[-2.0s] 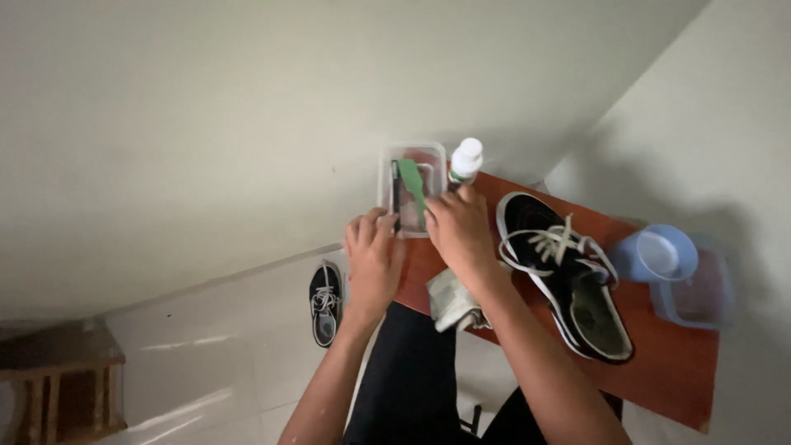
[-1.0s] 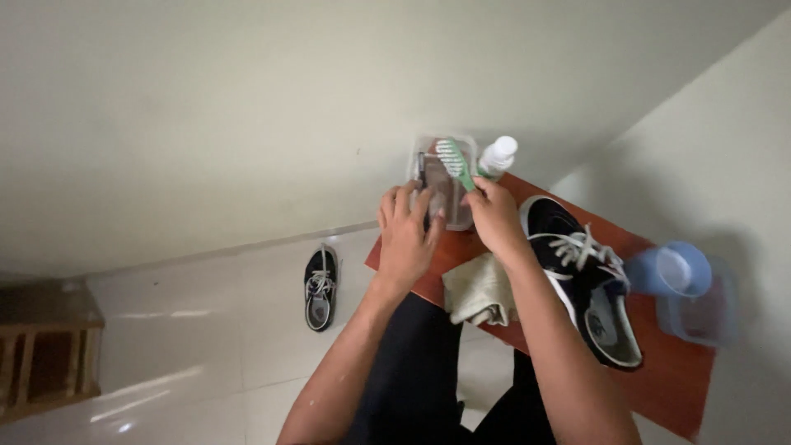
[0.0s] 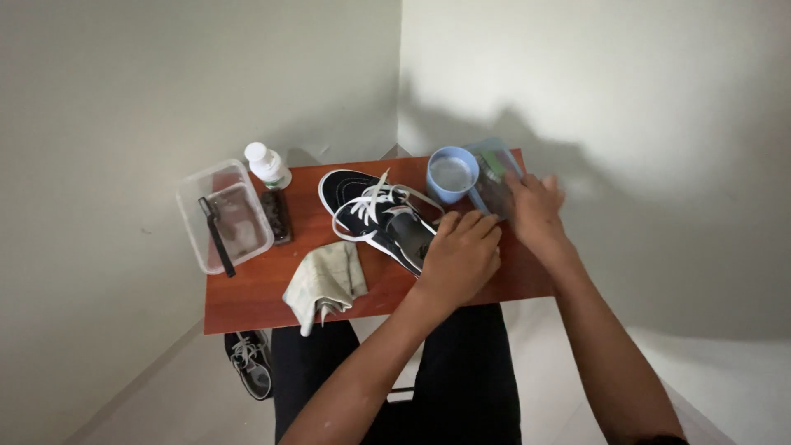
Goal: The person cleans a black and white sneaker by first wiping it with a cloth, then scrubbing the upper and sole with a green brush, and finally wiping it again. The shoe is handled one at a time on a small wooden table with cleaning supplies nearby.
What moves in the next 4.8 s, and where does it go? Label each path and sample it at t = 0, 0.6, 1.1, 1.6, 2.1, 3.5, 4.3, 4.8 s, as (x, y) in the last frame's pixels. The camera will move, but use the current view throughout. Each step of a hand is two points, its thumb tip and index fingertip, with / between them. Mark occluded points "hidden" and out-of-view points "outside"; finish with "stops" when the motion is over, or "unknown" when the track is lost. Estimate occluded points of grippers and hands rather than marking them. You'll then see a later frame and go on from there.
green scrub brush: (499, 172) (493, 174) (489, 187) (528, 175) (521, 185) (501, 242) (508, 270) (520, 263)
black and white sneaker: (386, 221) (386, 221) (386, 221) (386, 221) (386, 221) (386, 221) (399, 245) (418, 263)
left hand: (498, 246)/(497, 234) (496, 241)/(496, 229) (496, 242)/(497, 231) (506, 257)/(509, 239) (437, 258)/(445, 238) (379, 256)/(382, 244) (414, 253)/(411, 240) (461, 258)/(465, 246)
right hand: (511, 198)/(503, 182) (512, 191)/(497, 173) (507, 200)/(497, 202) (534, 190)/(522, 190) (525, 195)/(517, 192) (502, 260)/(491, 245) (506, 284)/(498, 275) (516, 276)/(505, 265)

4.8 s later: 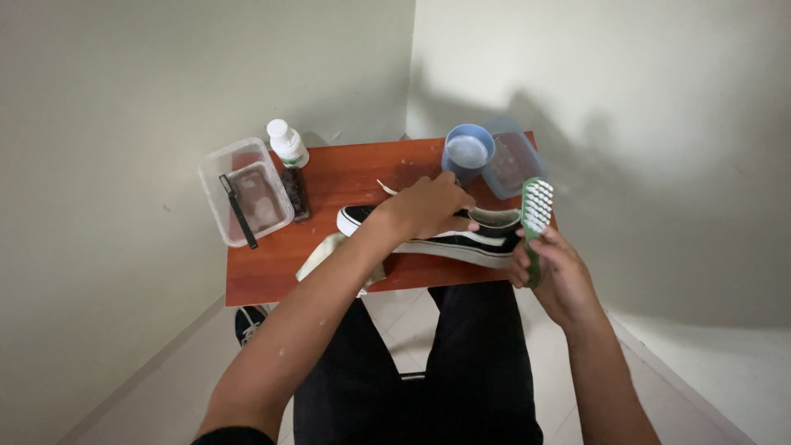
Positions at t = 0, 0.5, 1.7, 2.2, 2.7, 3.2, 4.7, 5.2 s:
green scrub brush: (534, 229) (524, 234) (545, 246) (544, 248) (496, 241) (545, 246) (545, 268) (491, 249)
left hand: (475, 225)/(479, 215) (487, 219)/(483, 227) (467, 226)/(440, 195) (468, 235)/(436, 193) (468, 242)/(440, 194) (466, 244)/(439, 195) (460, 242)/(438, 195) (458, 250)/(440, 195)
right hand: (529, 241)/(518, 231) (520, 244)/(502, 238) (548, 234)/(559, 270) (541, 241)/(564, 261) (510, 230)/(529, 258) (547, 235)/(561, 264) (546, 255)/(564, 286) (508, 238)/(526, 268)

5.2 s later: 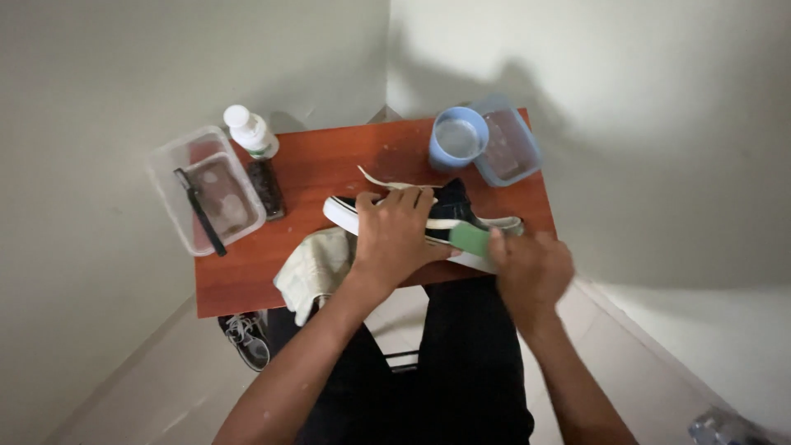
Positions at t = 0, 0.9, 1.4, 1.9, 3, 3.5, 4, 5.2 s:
green scrub brush: (483, 245) (511, 248) (516, 259) (482, 272) (544, 257) (539, 242) (551, 231) (486, 234)
black and white sneaker: (426, 226) (427, 227) (425, 229) (434, 241) (426, 244) (432, 229) (444, 221) (446, 210)
left hand: (450, 252)/(429, 193) (474, 217)/(465, 211) (484, 216)/(460, 223) (492, 233)/(474, 231) (398, 289)/(403, 216) (400, 260)/(401, 185) (422, 238)/(420, 189) (431, 234)/(418, 195)
right hand: (501, 234)/(521, 264) (520, 237)/(535, 274) (522, 247)/(536, 277) (500, 265)/(533, 271) (534, 258)/(528, 258) (512, 257)/(516, 257) (545, 239)/(535, 246) (509, 224)/(517, 249)

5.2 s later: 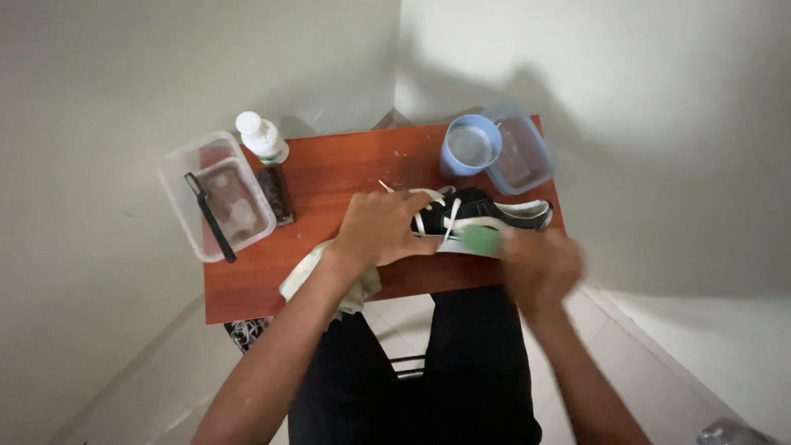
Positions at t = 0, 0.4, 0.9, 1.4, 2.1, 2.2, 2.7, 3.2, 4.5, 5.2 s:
green scrub brush: (496, 245) (509, 245) (548, 242) (538, 234) (534, 257) (563, 236) (562, 228) (542, 221) (555, 221) (545, 226)
right hand: (519, 235)/(527, 259) (525, 236)/(539, 259) (561, 231)/(565, 264) (563, 234)/(570, 256) (568, 242)/(573, 263) (571, 237)/(578, 259) (572, 220)/(574, 251) (550, 218)/(558, 244) (566, 218)/(568, 246) (564, 221)/(567, 244)

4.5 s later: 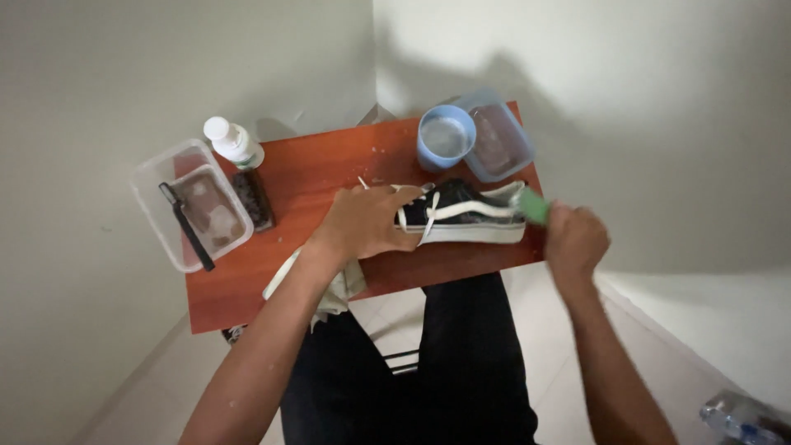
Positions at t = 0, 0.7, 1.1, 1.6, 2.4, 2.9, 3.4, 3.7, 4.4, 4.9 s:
green scrub brush: (544, 211) (533, 217) (506, 226) (514, 208) (519, 220) (554, 237) (543, 231) (502, 213) (193, 204) (205, 205)
black and white sneaker: (435, 214) (436, 215) (435, 218) (432, 214) (433, 219) (433, 232) (429, 231) (429, 237) stops
off-white cloth: (319, 284) (319, 284) (319, 284) (319, 284) (319, 284) (319, 284) (319, 284) (319, 284) (319, 284) (334, 275)
left hand: (420, 242)/(421, 194) (417, 243)/(419, 193) (420, 244)/(422, 195) (418, 249)/(420, 196) (410, 245)/(417, 196) (403, 255)/(415, 217) (390, 264)/(410, 224) (366, 267)/(364, 242) (270, 305)/(255, 294) (306, 317)/(283, 296)
right hand: (554, 208)/(558, 236) (552, 212)/(555, 234) (537, 210)/(551, 232) (541, 217)/(551, 233) (548, 208)/(552, 236) (570, 232)/(548, 260) (557, 229)/(536, 257) (507, 233)/(513, 221) (205, 229)/(200, 206) (215, 245)/(221, 230)

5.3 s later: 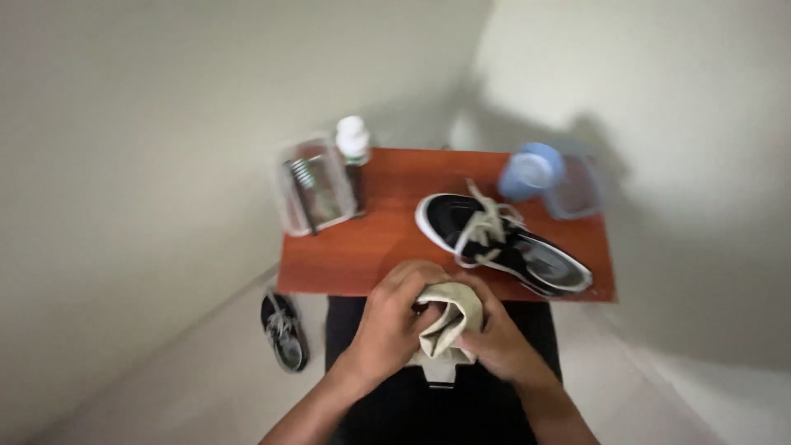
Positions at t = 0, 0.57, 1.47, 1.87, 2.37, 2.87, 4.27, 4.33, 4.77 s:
black and white sneaker: (501, 245) (496, 229) (482, 275) (467, 276) (456, 267) (446, 266) (441, 263) (439, 261) (447, 250)
off-white cloth: (447, 321) (565, 281) (578, 281) (539, 273) (474, 286) (531, 258) (533, 255) (530, 262) (526, 317)
left hand: (438, 311)/(447, 285) (527, 260)/(530, 264) (542, 273)/(533, 270) (530, 263)/(517, 276) (513, 245)/(493, 262) (500, 241)/(495, 248) (497, 233)/(493, 239) (496, 231)/(492, 237) (506, 229)/(492, 237)
right hand: (455, 337)/(453, 280) (576, 296)/(590, 291) (580, 300)/(609, 267) (544, 303)/(551, 271) (496, 319)/(481, 295) (534, 289)/(533, 256) (535, 281)/(523, 251) (532, 288)/(517, 261) (547, 321)/(543, 293)

